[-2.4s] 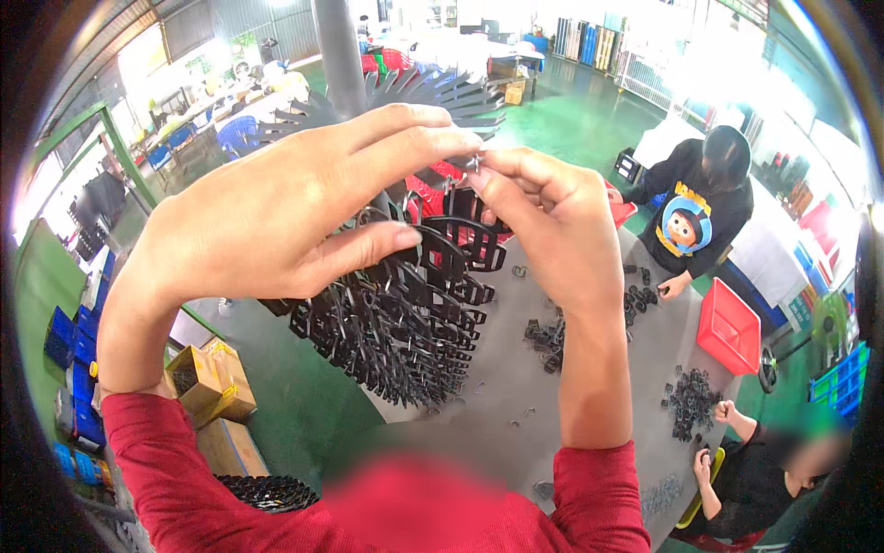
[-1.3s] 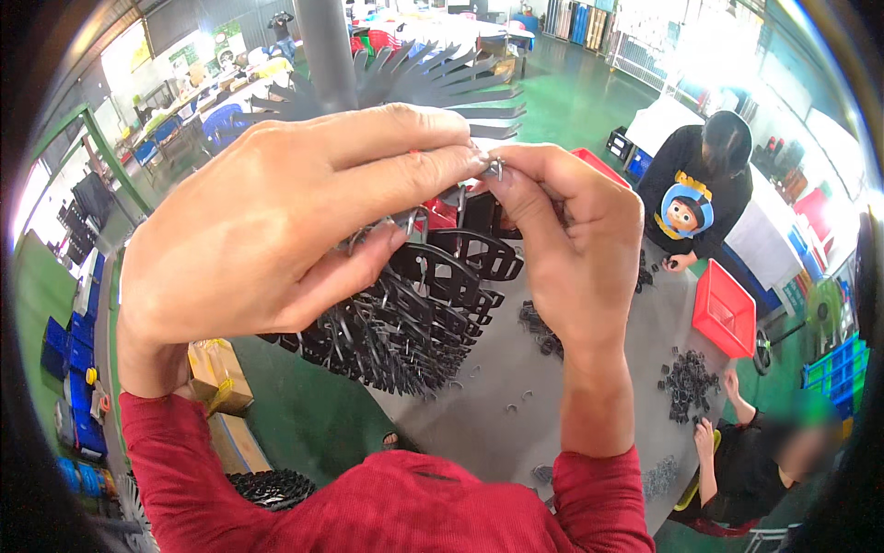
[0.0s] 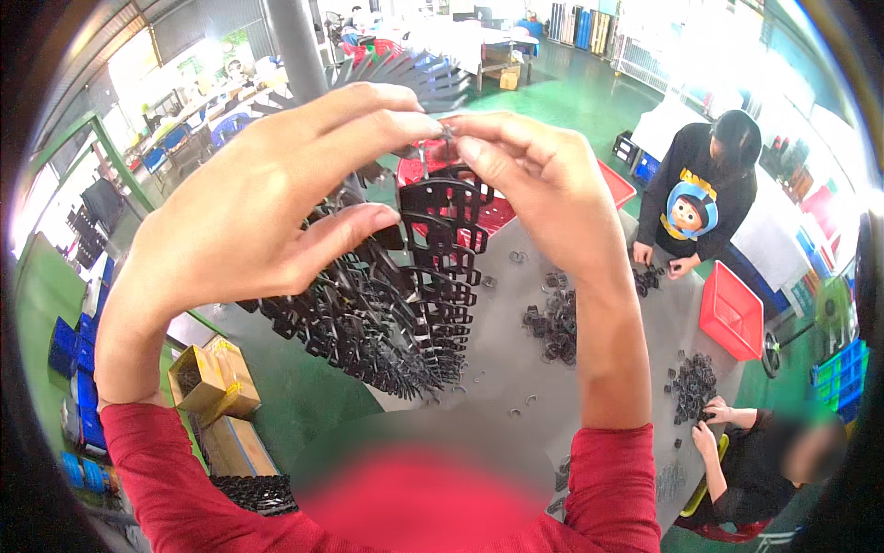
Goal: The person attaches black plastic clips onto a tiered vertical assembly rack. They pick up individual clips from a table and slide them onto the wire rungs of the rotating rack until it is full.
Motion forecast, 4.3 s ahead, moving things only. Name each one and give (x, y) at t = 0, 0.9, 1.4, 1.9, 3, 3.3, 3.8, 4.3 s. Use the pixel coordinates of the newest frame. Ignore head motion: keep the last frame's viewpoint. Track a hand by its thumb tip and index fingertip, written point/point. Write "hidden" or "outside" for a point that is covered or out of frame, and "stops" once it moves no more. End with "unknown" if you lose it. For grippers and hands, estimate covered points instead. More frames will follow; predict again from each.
tall metal rack with spoked discs: (370, 276) (385, 297) (372, 282) (356, 316) (402, 295) (383, 294) (365, 289) (378, 288)
string of black clips: (461, 297) (498, 311) (568, 295) hidden hidden hidden hidden hidden
string of black clips: hidden hidden hidden (459, 315) (559, 303) hidden hidden hidden
left hand: (370, 212)/(435, 118) (382, 219)/(464, 149) (406, 185)/(442, 99) (352, 216)/(418, 127) (400, 176)/(442, 102) (383, 188)/(426, 91) (384, 207)/(441, 127) (392, 209)/(460, 136)
right hand: (469, 147)/(452, 125) (529, 162)/(512, 155) (651, 173)/(648, 167) (479, 152)/(463, 129) (629, 169)/(625, 165) (624, 210)/(624, 197) (456, 151)/(442, 139) (472, 151)/(452, 142)

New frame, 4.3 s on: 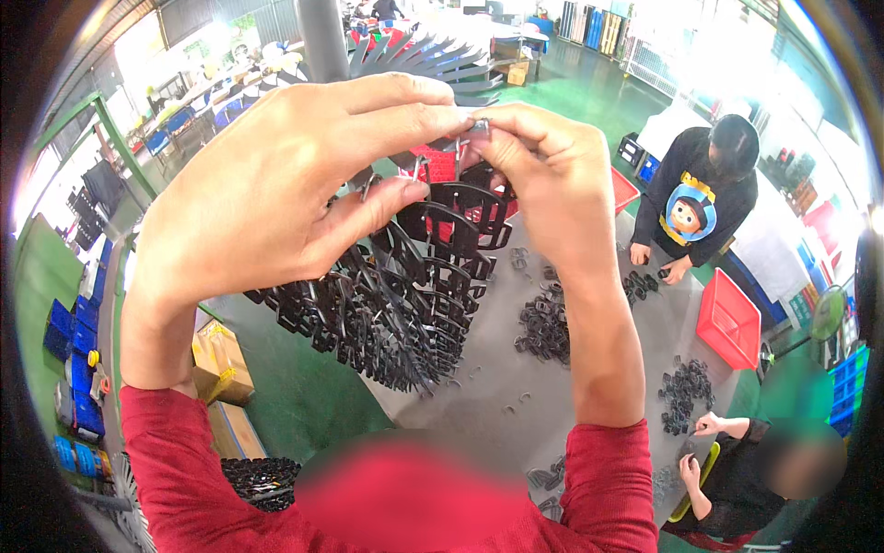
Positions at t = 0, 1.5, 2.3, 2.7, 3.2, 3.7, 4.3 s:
tall metal rack with spoked discs: (373, 270) (357, 261) (368, 262) (355, 269) (349, 280) (348, 278) (340, 271)
string of black clips: hidden (468, 276) (476, 272) (549, 278) hidden hidden hidden
string of black clips: hidden hidden hidden hidden (457, 287) (461, 285) (545, 270)
left hand: (391, 188)/(464, 117) (380, 185)/(449, 109) (385, 188)/(463, 117) (380, 157)/(438, 89) (372, 201)/(436, 82) (370, 198)/(434, 118) (376, 172)/(419, 94)
right hand: (476, 134)/(455, 125) (464, 133)/(450, 116) (494, 136)/(479, 132) (627, 161)/(621, 158) (577, 160)/(571, 137) (458, 142)/(438, 127) (622, 155)/(615, 153)

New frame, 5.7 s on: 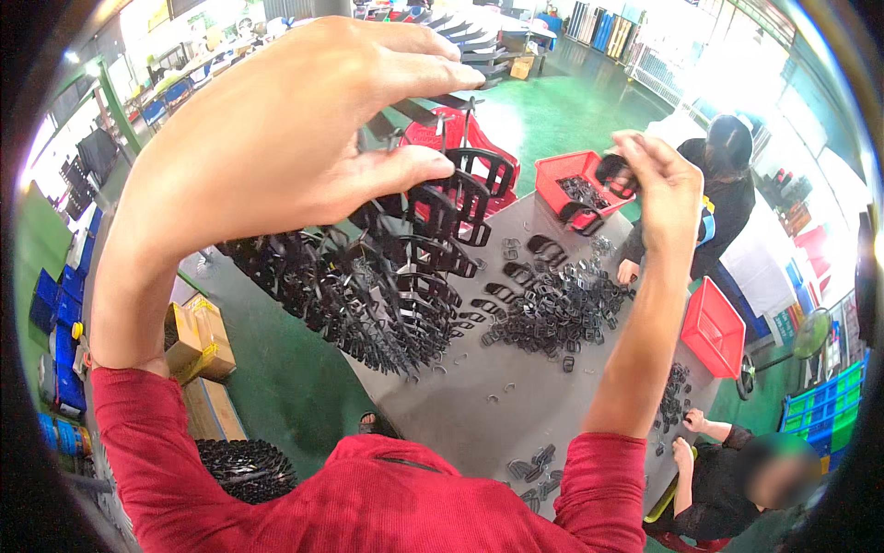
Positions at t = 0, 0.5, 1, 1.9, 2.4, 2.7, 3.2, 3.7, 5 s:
tall metal rack with spoked discs: (352, 249) (382, 250) (378, 237) (391, 251) (383, 239) (385, 230) (369, 243) (353, 237) (379, 244)
string of black clips: hidden (499, 261) (489, 259) (591, 267) hidden hidden hidden hidden hidden
string of black clips: hidden hidden hidden hidden (487, 266) (489, 257) (498, 274) (600, 290) hidden
string of black clips: hidden hidden hidden hidden hidden hidden hidden (466, 263) (582, 282)
left hand: (413, 152)/(480, 79) (429, 157)/(508, 59) (419, 162)/(492, 89) (424, 117)/(489, 24) (424, 159)/(496, 76) (425, 159)/(490, 80) (438, 145)/(497, 69) (422, 129)/(474, 50) (376, 96)/(436, 44)
right hand: (623, 143)/(615, 137) (622, 196)/(629, 177) (506, 119)/(487, 108) (618, 192)/(619, 180) (511, 110)/(496, 94) (504, 104)/(491, 95) (589, 125)/(576, 117) (651, 220)/(658, 202) (662, 174)/(661, 172)

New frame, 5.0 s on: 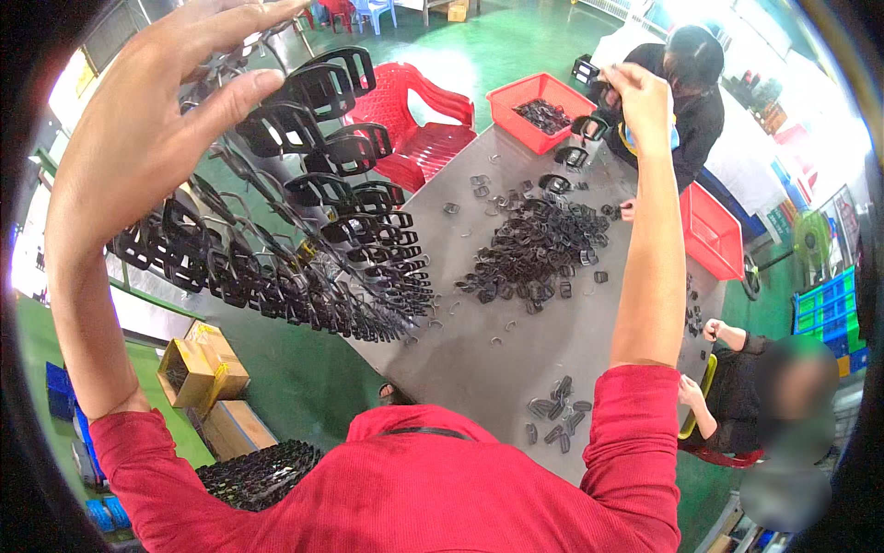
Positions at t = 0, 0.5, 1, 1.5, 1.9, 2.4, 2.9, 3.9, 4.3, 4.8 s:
tall metal rack with spoked discs: (283, 214) (250, 213) (234, 217) (237, 222) (248, 212) (231, 206) (235, 216) (247, 201) (237, 214) (248, 221)
string of black clips: hidden (368, 204) (360, 201) (463, 213) hidden hidden hidden hidden hidden hidden
string of black clips: hidden hidden hidden hidden (359, 203) (359, 211) (415, 210) hidden hidden hidden
string of black clips: hidden hidden hidden hidden hidden hidden hidden (376, 214) (429, 215) hidden
left hand: (237, 76)/(283, 4) (240, 141)/(285, 20) (233, 158)/(278, 50) (239, 132)/(280, 32) (234, 99)/(264, 14) (241, 123)/(273, 36) (227, 126)/(274, 30) (247, 134)/(282, 34) (234, 122)/(265, 39) (252, 71)/(271, 17)
right hand: (606, 71)/(606, 71) (359, 55)/(347, 42) (336, 69)/(327, 66) (530, 43)/(522, 47) (588, 87)/(589, 71) (321, 56)/(314, 57) (440, 22)/(432, 23) (326, 66)/(315, 55) (471, 27)/(464, 28) (601, 111)/(610, 98)

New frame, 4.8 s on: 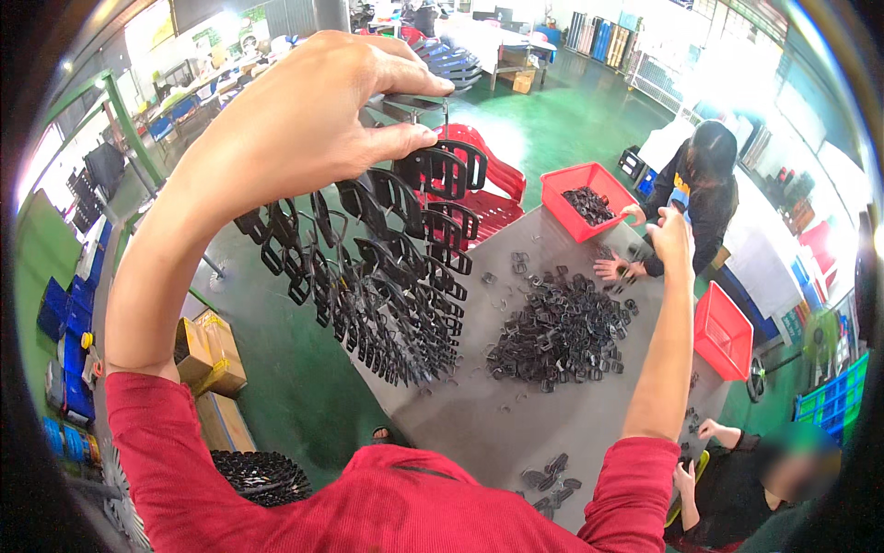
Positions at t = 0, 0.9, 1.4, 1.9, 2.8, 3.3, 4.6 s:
tall metal rack with spoked discs: (366, 256) (378, 270) (396, 271) (380, 257) (373, 266) (362, 269) (368, 257)
string of black clips: (457, 270) (484, 303) (590, 287) hidden hidden hidden hidden
string of black clips: hidden hidden hidden (467, 289) (544, 302) hidden hidden
string of black clips: hidden hidden hidden hidden hidden (440, 284) (586, 296)
left hand: (406, 125)/(431, 81) (408, 164)/(466, 108) (431, 100)/(449, 59) (449, 159)/(453, 73) (403, 142)/(435, 84) (414, 147)/(428, 80) (400, 133)/(428, 80)
right hand: (648, 216)/(657, 205) (521, 134)/(516, 127) (649, 185)/(650, 184) (466, 120)/(455, 108) (642, 170)/(637, 172) (560, 161)/(554, 141) (660, 201)/(659, 197)

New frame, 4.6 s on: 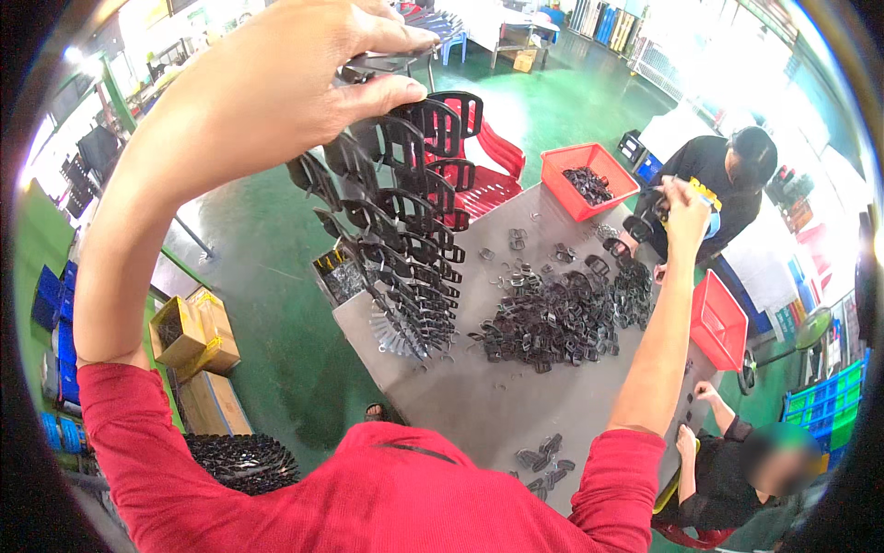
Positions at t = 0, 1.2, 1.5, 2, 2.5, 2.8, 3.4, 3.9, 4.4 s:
tall metal rack with spoked discs: (366, 221) (356, 225) (359, 220) (369, 205) (367, 219) (354, 226) (342, 211) (345, 213) (381, 231)
string of black clips: (452, 253) (553, 258) hidden hidden hidden hidden hidden hidden hidden
string of black clips: hidden (452, 230) (452, 230) (487, 238) (488, 251) (530, 261) hidden hidden hidden
string of black clips: hidden hidden hidden hidden hidden (451, 242) (451, 242) (451, 245) (503, 268)
left hand: (404, 87)/(437, 35) (394, 96)/(401, 41) (427, 78)/(431, 29) (322, 114)/(473, 51) (325, 96)/(473, 74) (311, 94)/(437, 55) (312, 96)/(419, 50) (310, 89)/(412, 58) (417, 118)/(477, 70)
right hand: (665, 181)/(664, 177) (668, 139)/(661, 137) (661, 211)/(669, 194) (497, 98)/(488, 85) (505, 100)/(496, 93) (635, 130)/(629, 124) (577, 150)/(575, 129) (440, 84)/(438, 80) (576, 106)/(561, 96)

